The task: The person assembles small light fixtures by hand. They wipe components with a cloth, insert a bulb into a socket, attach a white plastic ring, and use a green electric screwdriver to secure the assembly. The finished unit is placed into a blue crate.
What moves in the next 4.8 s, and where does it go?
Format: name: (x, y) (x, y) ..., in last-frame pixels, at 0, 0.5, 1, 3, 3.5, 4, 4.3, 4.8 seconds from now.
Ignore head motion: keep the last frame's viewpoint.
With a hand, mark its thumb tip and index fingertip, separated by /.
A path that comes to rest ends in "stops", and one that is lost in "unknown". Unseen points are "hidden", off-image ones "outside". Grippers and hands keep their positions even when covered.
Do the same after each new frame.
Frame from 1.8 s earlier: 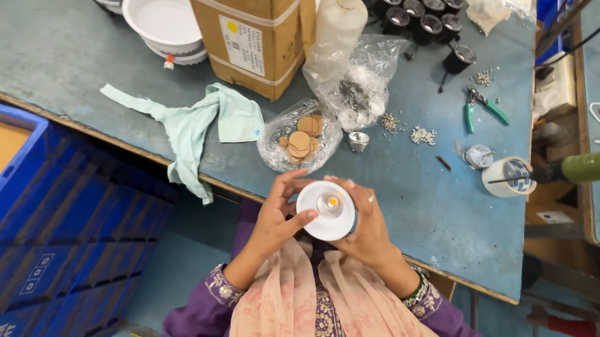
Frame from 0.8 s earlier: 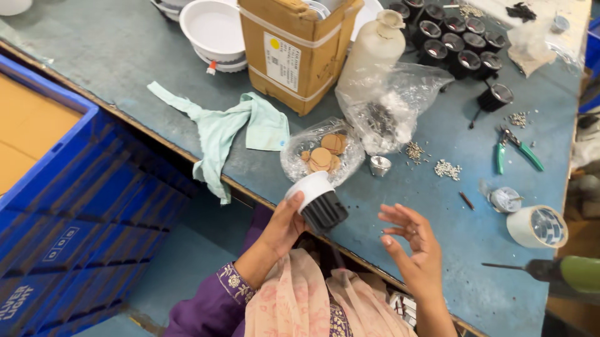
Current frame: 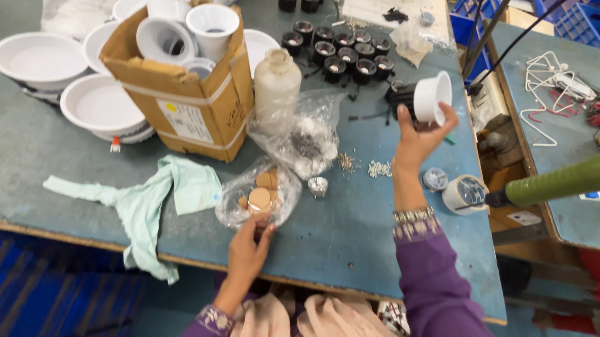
assembled white and black light fixture: (422, 99) (300, 69) stops
black LED housing with wire: (398, 91) (398, 91) (398, 93) (389, 241) stops
white plastic ring: hidden hidden hidden hidden (260, 106) (350, 233) (351, 232) (356, 236)
left hand: (278, 229)/(270, 213) (278, 255)/(273, 245) (278, 260)/(275, 249) unknown
right hand: (396, 107)/(439, 98) (288, 85)/(307, 67) (390, 90)/(413, 84) (372, 251)/(394, 227) (372, 252)/(403, 225) stops

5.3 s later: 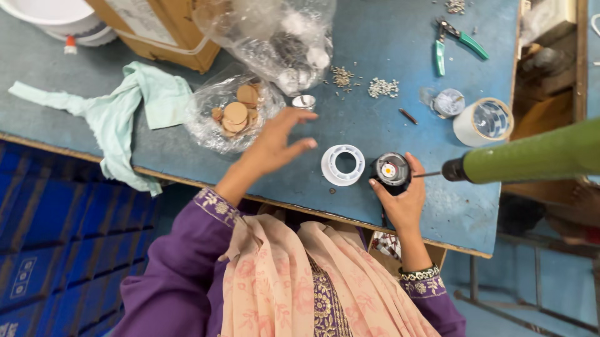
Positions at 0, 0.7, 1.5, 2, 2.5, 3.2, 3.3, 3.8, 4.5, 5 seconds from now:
mint green cloth: (122, 110) (122, 110) (143, 101) (143, 122) (121, 130) (47, 177) (65, 210) (199, 197) (212, 209) (209, 199)
translucent plastic bottle: (248, 14) (248, 14) (248, 14) outside outside (346, 6) (336, 33) (256, 112) (293, 64) (253, 91)
left hand: (313, 147)/(314, 116) (185, 112)/(167, 109) (136, 78)/(128, 72) (155, 99)/(149, 100) (156, 97)/(159, 94) (29, 123)/outside (90, 165)/(66, 158) (213, 146)/(225, 127) (238, 155)/(261, 138) (237, 141)/(257, 129)
right hand: (372, 181)/(408, 156) (380, 176)/(416, 150) (373, 148)/(405, 116) outside outside (355, 46)/outside (342, 65)/outside (281, 126)/(290, 52) (317, 84)/(298, 73) (302, 98)/(319, 23)

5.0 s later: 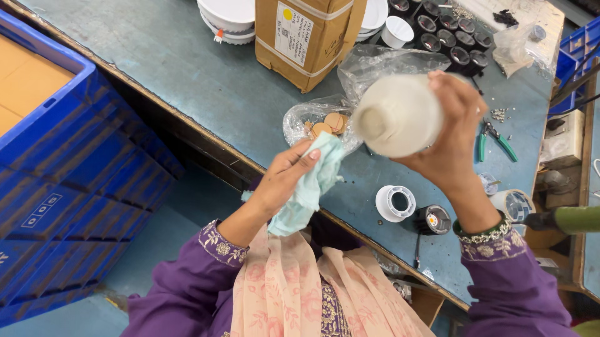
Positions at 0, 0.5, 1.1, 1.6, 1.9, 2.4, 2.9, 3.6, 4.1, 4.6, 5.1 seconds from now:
black LED housing with wire: (433, 220) (433, 220) (433, 220) (433, 220) (433, 220) (433, 220) (395, 228) (378, 227) (378, 230) (381, 232) (382, 233)
mint green cloth: (307, 185) (207, 155) (228, 158) (237, 150) (258, 155) (299, 185) (329, 210) (344, 227) (341, 228) (341, 224) (334, 221)
translucent plastic bottle: (401, 114) (346, 63) (353, 47) (339, 23) (369, 72) stops
left hand: (318, 151)/(332, 148) (224, 151)/(206, 130) (239, 151)/(231, 140) (249, 145)/(241, 132) (256, 143)/(265, 140) (293, 169)/(300, 161) (352, 252)/(372, 239) (344, 253)/(358, 245) (341, 249)/(351, 243) (345, 247)/(354, 240) (339, 254)/(344, 250)
right hand: (385, 136)/(438, 88) (350, 70)/(376, 45) (343, 49)/(396, 45) (311, 39)/(367, 20) (342, 120)/(368, 90) (396, 243)/(444, 233) (366, 238)/(404, 218) (350, 241)/(379, 219) (349, 243)/(379, 219) (350, 244)/(383, 221) (352, 247)/(383, 224)

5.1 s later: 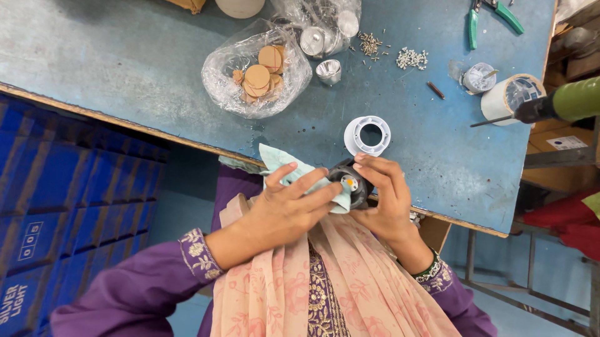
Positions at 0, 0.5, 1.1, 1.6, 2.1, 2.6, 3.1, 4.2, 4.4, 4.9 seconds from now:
black LED housing with wire: (351, 184) (352, 182) (419, 160) (454, 147) stops
mint green cloth: (305, 178) (300, 174) (237, 134) (169, 71) (163, 85) stops
small round lens disc: hidden hidden hidden hidden hidden (320, 132) (329, 160) (344, 169) (351, 169) (342, 164)
brown backing paper: hidden hidden hidden hidden hidden hidden hidden (329, 164) (326, 161) (301, 154)
left hand: (321, 208)/(327, 202) (325, 201)/(329, 192) (218, 108)/(213, 86) (194, 54)/(156, 17) (258, 90)/(278, 78) (311, 142)/(318, 124) (324, 160)/(325, 161) (319, 160)/(311, 154) (311, 154)/(303, 150) (290, 156)/(298, 156)
right hand: (337, 196)/(359, 166) (336, 192)/(357, 166) (398, 168)/(440, 141) (431, 150)/(474, 138) (446, 175)/(478, 166) (310, 164)/(323, 124) (320, 171)/(324, 137) (332, 183)/(342, 152) (342, 180)/(355, 151) (324, 180)/(348, 140)

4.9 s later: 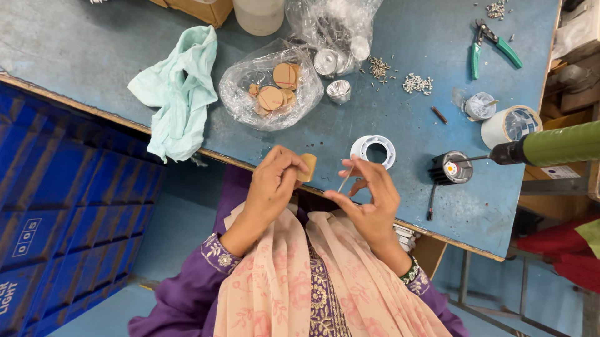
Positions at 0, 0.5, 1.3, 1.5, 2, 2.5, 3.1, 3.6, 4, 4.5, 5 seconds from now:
small round lens disc: (346, 179) (337, 178) (341, 179) (340, 181) (335, 189) (340, 179) (336, 184) (337, 181) (351, 178) (338, 181) (343, 182)
brown backing paper: (307, 167) (319, 157) (320, 179) (321, 184) (321, 196) hidden hidden (325, 163) (309, 150) (332, 155) (330, 163)
left hand: (295, 168)/(303, 169) (327, 178)/(321, 168) (329, 175)/(320, 171) (328, 178)/(321, 176) (325, 186)/(322, 194) (333, 204)/(332, 182) (337, 198)/(321, 186) (322, 179)/(314, 173) (309, 159)/(308, 154) (337, 176)/(339, 162) (334, 178)/(329, 170)
right hand: (327, 193)/(353, 156) (329, 187)/(339, 156) (322, 199)/(345, 161) (323, 200)/(342, 163) (327, 210)/(335, 172) (357, 178)/(334, 169) (335, 199)/(332, 170) (331, 198)/(342, 166) (343, 195)/(354, 161) (331, 194)/(340, 159) (335, 201)/(345, 170)

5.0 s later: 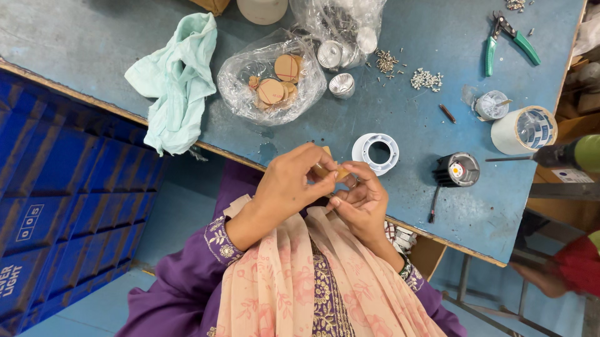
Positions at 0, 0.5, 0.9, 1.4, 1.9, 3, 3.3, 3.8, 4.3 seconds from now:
small round lens disc: (343, 181) (360, 177) (364, 187) (369, 181) (394, 189) (413, 163) (374, 150) stops
brown backing paper: (330, 161) (332, 155) (341, 168) (347, 168) (313, 163) hidden hidden (237, 134) hidden
left hand: (333, 176)/(328, 167) (333, 173)/(329, 163) (338, 172)/(336, 167) (337, 170)/(337, 167) (303, 164)/(302, 154) (263, 136)/(276, 146) (262, 118)/(272, 142) (231, 119)/(255, 112) (243, 127)/(258, 113)
right hand: (334, 199)/(346, 167) (357, 218)/(375, 158) (334, 206)/(365, 161) (370, 205)/(380, 156) (395, 214)/(413, 164) (406, 169)/(435, 138) (371, 164)/(386, 138) (365, 166)/(380, 139) (368, 168)/(380, 142)

